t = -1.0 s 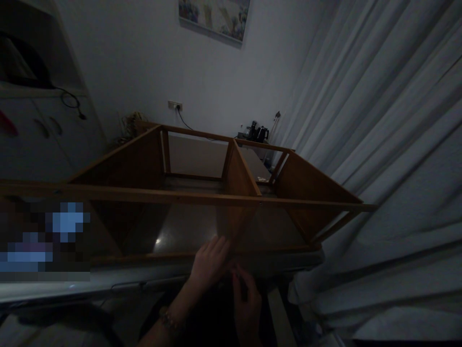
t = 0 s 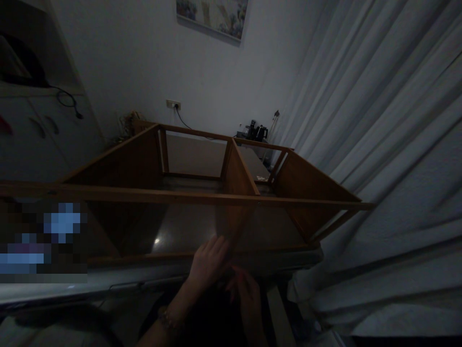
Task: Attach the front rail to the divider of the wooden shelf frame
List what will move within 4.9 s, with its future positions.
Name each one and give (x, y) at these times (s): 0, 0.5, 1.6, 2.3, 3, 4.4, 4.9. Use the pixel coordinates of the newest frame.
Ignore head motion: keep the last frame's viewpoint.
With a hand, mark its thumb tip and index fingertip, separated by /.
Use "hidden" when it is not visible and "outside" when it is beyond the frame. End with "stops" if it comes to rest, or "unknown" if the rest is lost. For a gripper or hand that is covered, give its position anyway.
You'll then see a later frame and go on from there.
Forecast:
right hand: (239, 274)/(231, 270) (239, 273)/(231, 270) (240, 277)/(226, 277) (234, 273)/(234, 264) (235, 276)/(227, 282) (235, 278)/(233, 263) (230, 280)/(222, 269)

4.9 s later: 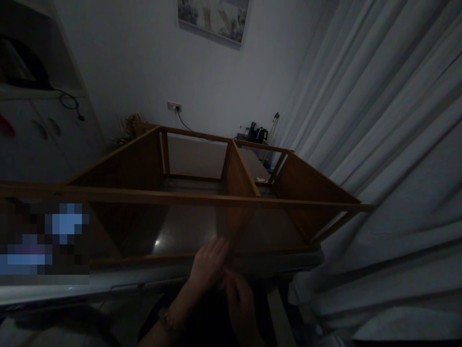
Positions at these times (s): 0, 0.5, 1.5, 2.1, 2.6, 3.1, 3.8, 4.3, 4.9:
right hand: (230, 282)/(223, 270) (231, 278)/(240, 260) (237, 286)/(232, 274) (244, 276)/(233, 279) (231, 276)/(230, 274) (232, 277)/(238, 266) (241, 277)/(235, 269) (238, 273)/(230, 281) (233, 282)/(231, 277)

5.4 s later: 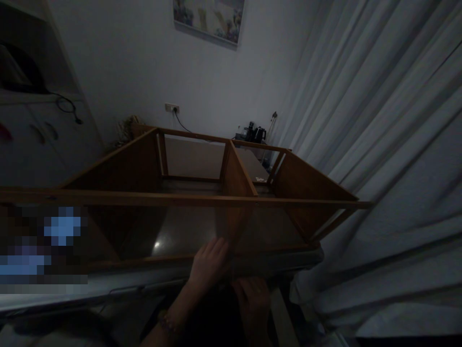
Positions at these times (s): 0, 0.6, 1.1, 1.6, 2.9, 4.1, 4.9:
small metal hex key: (232, 280) (230, 275) (231, 273) (231, 273) (228, 274) hidden (237, 272)
left hand: (230, 257)/(227, 244) (230, 257)/(226, 245) (232, 257)/(227, 240) (233, 256)/(230, 233) stops
right hand: (237, 282)/(235, 287) (233, 281)/(222, 286) (234, 281)/(222, 287) (235, 282)/(224, 286) (229, 280)/(223, 279) (235, 281)/(237, 277) (239, 279)/(238, 288)

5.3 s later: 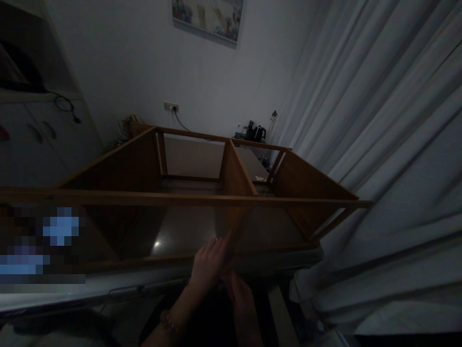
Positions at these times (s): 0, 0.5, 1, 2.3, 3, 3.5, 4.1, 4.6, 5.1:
right hand: (235, 273)/(221, 280) (229, 285)/(229, 275) (244, 273)/(241, 262) (237, 286)/(230, 267) (239, 274)/(239, 265) (240, 276)/(234, 266) (237, 276)/(239, 272) (236, 277)/(233, 282) (238, 273)/(237, 293)

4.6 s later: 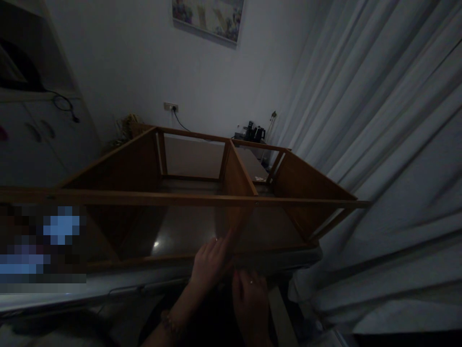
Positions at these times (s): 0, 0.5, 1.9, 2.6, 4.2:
right hand: (236, 276)/(233, 282) (238, 272)/(237, 292) (238, 276)/(232, 277) (241, 274)/(230, 274) (237, 273)/(233, 285)

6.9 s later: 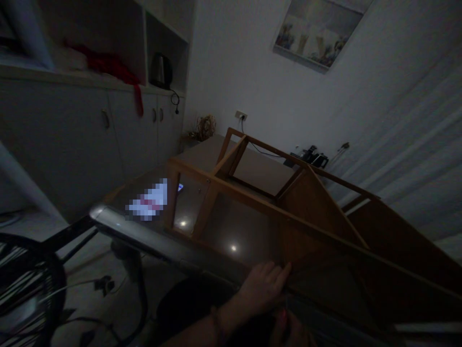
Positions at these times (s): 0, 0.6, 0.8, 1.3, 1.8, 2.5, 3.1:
left hand: (292, 299)/(290, 265) (282, 289)/(286, 265) (282, 289)/(285, 265) (282, 294)/(292, 289) (277, 298)/(292, 294) (278, 295)/(290, 293) (277, 298)/(288, 295)
right hand: (281, 313)/(283, 311) (282, 317)/(277, 311) (283, 317)/(282, 308) (284, 318)/(282, 306) (285, 319)/(283, 308) (290, 314)/(277, 330) (290, 318)/(278, 313)

